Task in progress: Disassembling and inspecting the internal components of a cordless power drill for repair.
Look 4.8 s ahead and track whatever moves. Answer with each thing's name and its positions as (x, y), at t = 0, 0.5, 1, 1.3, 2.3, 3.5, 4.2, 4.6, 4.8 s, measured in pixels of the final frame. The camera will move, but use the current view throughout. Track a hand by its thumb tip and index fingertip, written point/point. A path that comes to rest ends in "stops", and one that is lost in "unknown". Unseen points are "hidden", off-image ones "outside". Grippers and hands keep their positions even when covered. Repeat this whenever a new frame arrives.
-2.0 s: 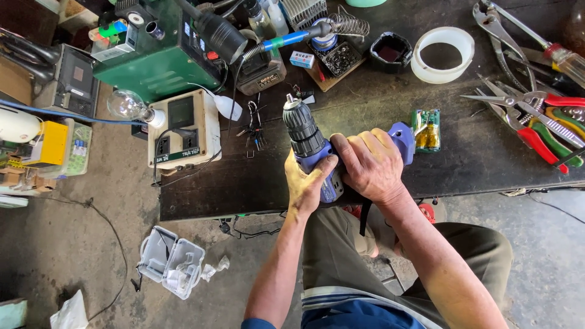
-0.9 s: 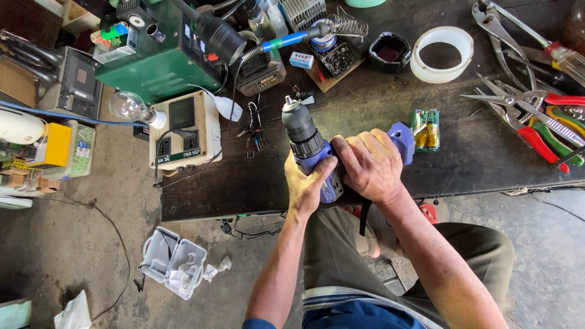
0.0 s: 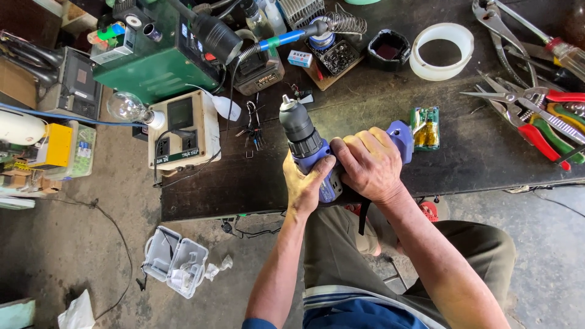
left hand: (336, 160)/(322, 147) (335, 163)/(322, 149) (337, 170)/(318, 149) (336, 166)/(315, 149) (335, 166)/(315, 151) (338, 166)/(318, 152) (337, 166)/(317, 152) (320, 163)/(315, 148) (320, 152)/(319, 147)
right hand: (346, 153)/(335, 139) (347, 154)/(336, 141) (344, 155)/(335, 135) (339, 155)/(332, 133) (333, 158)/(335, 137) (341, 154)/(335, 139) (337, 154)/(335, 140) (347, 153)/(334, 133) (349, 153)/(334, 132)

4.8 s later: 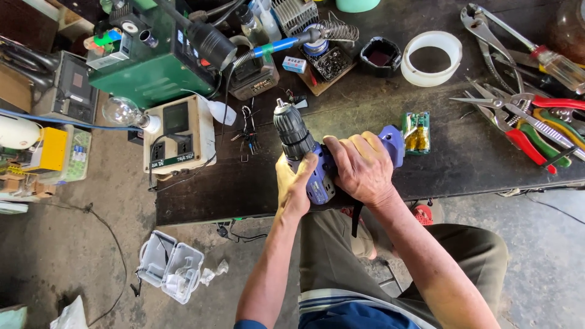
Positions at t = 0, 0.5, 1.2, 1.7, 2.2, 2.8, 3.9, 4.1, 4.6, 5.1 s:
left hand: (314, 155)/(314, 150) (317, 158)/(316, 151) (319, 158)/(316, 151) (320, 156)/(316, 151) (329, 168)/(313, 149) (328, 168)/(309, 151) (329, 168)/(309, 152) (329, 168)/(310, 152) (331, 167)/(311, 150) (326, 163)/(311, 148)
right hand: (343, 156)/(328, 136) (339, 155)/(326, 138) (338, 153)/(327, 143) (339, 154)/(326, 143) (331, 161)/(326, 136) (325, 162)/(325, 137) (321, 163)/(329, 147) (322, 163)/(330, 147) (322, 164)/(331, 146) (325, 157)/(323, 135)

